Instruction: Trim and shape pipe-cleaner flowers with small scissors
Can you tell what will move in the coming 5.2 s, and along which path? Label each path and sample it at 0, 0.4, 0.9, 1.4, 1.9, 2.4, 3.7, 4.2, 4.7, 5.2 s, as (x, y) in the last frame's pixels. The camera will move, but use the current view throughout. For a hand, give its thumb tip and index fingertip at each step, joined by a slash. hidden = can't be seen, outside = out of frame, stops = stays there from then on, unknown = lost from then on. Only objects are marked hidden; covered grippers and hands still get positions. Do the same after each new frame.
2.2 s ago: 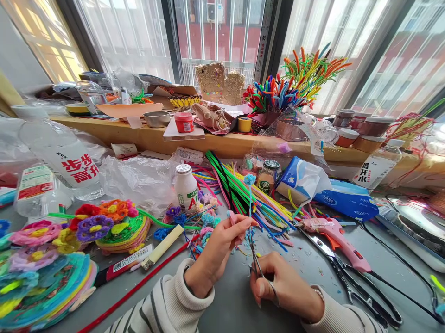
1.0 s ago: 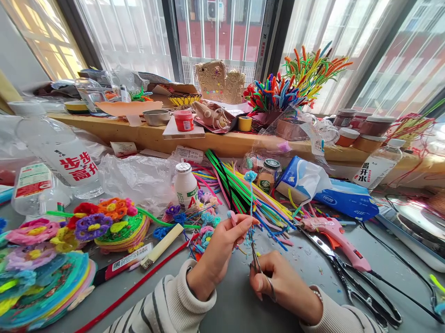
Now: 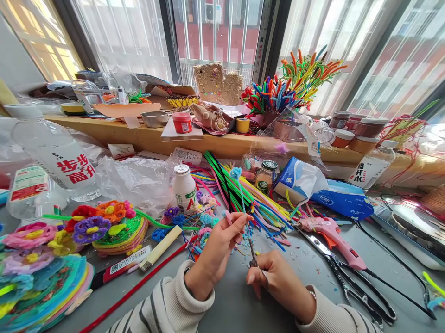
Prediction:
light blue pipe-cleaner flower with stem: (243, 201) (244, 200) (242, 209) (243, 209) (244, 209) (236, 200) (242, 203) (238, 205) stops
left hand: (247, 219)/(249, 220) (249, 220)/(249, 224) (248, 219)/(245, 226) (250, 218)/(241, 230) (251, 220)/(249, 227) (246, 218)/(245, 217) (248, 218)/(240, 227) (245, 217)/(238, 223) stops
right hand: (248, 272)/(262, 303) (254, 271)/(260, 305) (262, 280)/(254, 306) (261, 284)/(257, 308) (250, 280)/(258, 303) (254, 277)/(260, 304) (247, 278)/(262, 301) (254, 274)/(260, 303) (259, 281)/(255, 304) (252, 276)/(267, 301)

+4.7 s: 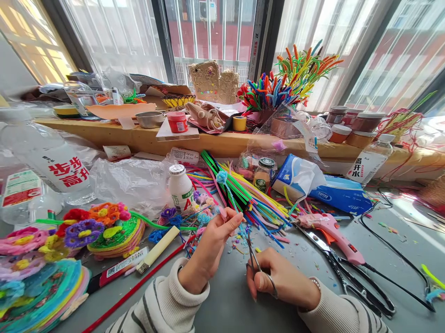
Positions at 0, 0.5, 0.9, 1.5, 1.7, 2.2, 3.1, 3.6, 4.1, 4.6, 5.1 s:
small metal scissors: (253, 259) (254, 259) (255, 258) (255, 255) (256, 254) (255, 254) (261, 246) (255, 257) (256, 255) (249, 251) (247, 258)
light blue pipe-cleaner flower with stem: (232, 203) (231, 204) (229, 202) (225, 203) (224, 206) (224, 204) (229, 206) (246, 217) (242, 216) (230, 200) (234, 201)
left hand: (243, 216)/(236, 224) (240, 215)/(236, 221) (241, 215)/(237, 218) (241, 214)/(236, 217) (240, 215)/(235, 219) (241, 215)/(235, 221) (242, 216)/(239, 221) (260, 238)/(257, 245) (257, 232)/(254, 240) (237, 210)/(239, 219) (240, 213)/(241, 222)
right hand: (256, 279)/(253, 303) (249, 275)/(265, 299) (259, 279)/(257, 297) (251, 273)/(260, 294) (250, 268)/(261, 291) (260, 277)/(255, 294) (250, 262)/(251, 274) (252, 275)/(251, 287) (255, 274)/(255, 280) (244, 265)/(259, 272) (239, 286)/(257, 280)

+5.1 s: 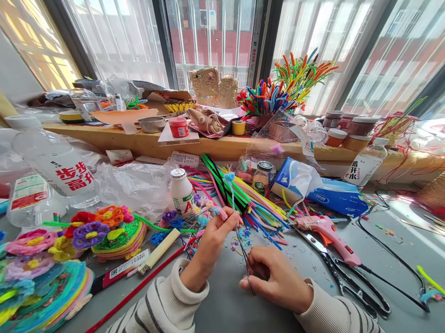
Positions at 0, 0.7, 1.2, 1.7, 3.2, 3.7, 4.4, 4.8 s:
small metal scissors: (245, 259) (243, 254) (244, 253) (246, 261) (268, 238) (266, 240) (266, 243) (261, 247)
light blue pipe-cleaner flower with stem: (233, 203) (234, 202) (230, 202) (231, 205) (244, 212) (247, 218) (243, 223) (213, 217)
left hand: (239, 215)/(240, 224) (236, 214)/(239, 223) (233, 213)/(233, 213) (234, 215)/(234, 217) (246, 225)/(245, 229) (253, 230)/(251, 236) (251, 235)/(250, 240) (234, 220)/(233, 222)
right hand: (237, 286)/(255, 281) (236, 272)/(259, 278) (240, 266)/(255, 279) (238, 286)/(253, 289) (253, 243)/(255, 251) (250, 247)/(254, 257) (254, 246)/(249, 255) (247, 255)/(247, 270)

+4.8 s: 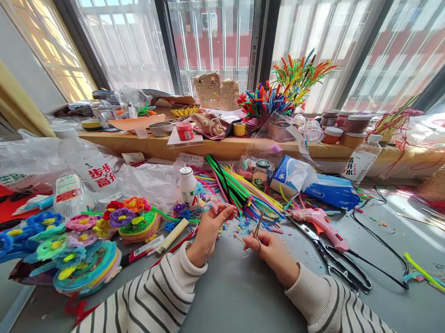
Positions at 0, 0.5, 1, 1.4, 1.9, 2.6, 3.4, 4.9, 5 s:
left hand: (233, 210)/(233, 212) (236, 211)/(237, 209) (239, 215)/(238, 215) stops
right hand: (244, 237)/(245, 251) (254, 240)/(241, 264) (245, 237)/(248, 262) (252, 231)/(249, 264) (247, 237)/(247, 268) (252, 234)/(249, 265) (253, 235)/(250, 266) (254, 236)/(250, 267) (249, 237)/(253, 267)

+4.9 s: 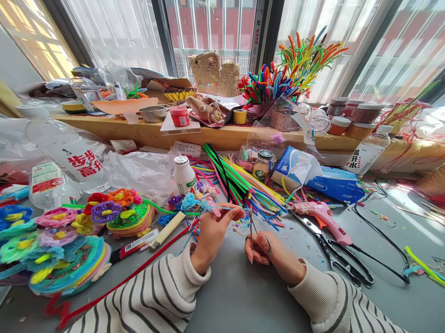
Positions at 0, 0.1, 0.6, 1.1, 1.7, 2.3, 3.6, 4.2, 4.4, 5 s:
small metal scissors: (252, 230) (252, 230) (252, 229) (250, 232) (250, 231) (251, 230) (265, 224) (247, 242) (246, 245) (244, 245)
light blue pipe-cleaner flower with stem: (210, 205) (210, 205) (215, 203) (216, 206) (218, 205) (218, 205) (210, 196) (223, 196) stops
left hand: (239, 211)/(240, 209) (240, 210)/(240, 211) (237, 206)/(236, 208) (239, 209)/(238, 211) (238, 209)/(239, 207) (237, 209)/(239, 206) (222, 196)/(225, 203) (230, 200)/(230, 212) stops
right hand: (256, 232)/(251, 263) (251, 233)/(254, 263) (253, 232)/(252, 262) (248, 238)/(255, 268) (249, 235)/(254, 266) (249, 233)/(254, 264) (267, 237)/(258, 256) (246, 255)/(248, 267) (245, 263)/(252, 269) (237, 265)/(262, 267)

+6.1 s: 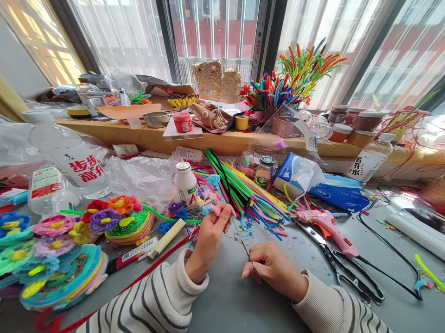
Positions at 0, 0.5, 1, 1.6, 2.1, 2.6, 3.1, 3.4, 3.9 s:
small metal scissors: (249, 255) (264, 234) (259, 241) (250, 254) (247, 260) (246, 258) (246, 256) (259, 241) (258, 241)
light blue pipe-cleaner flower with stem: (226, 203) (240, 215) (239, 219) (241, 225) (240, 228) (237, 229) (238, 227) (255, 212) (257, 220)
left hand: (231, 207)/(233, 218) (248, 222)/(247, 232) (235, 210)/(235, 214) (238, 215)/(235, 219) (239, 215)/(238, 219) (238, 214)/(237, 216) (237, 213)/(235, 215) (246, 220)/(245, 224) (256, 235)/(251, 250)
right hand: (237, 268)/(263, 283) (249, 244)/(244, 255) (242, 252)/(242, 268) (252, 279)/(239, 284) (246, 293)/(253, 291) (240, 280)/(250, 298) (244, 279)/(252, 299) (247, 249)/(255, 267) (265, 255)/(251, 276)

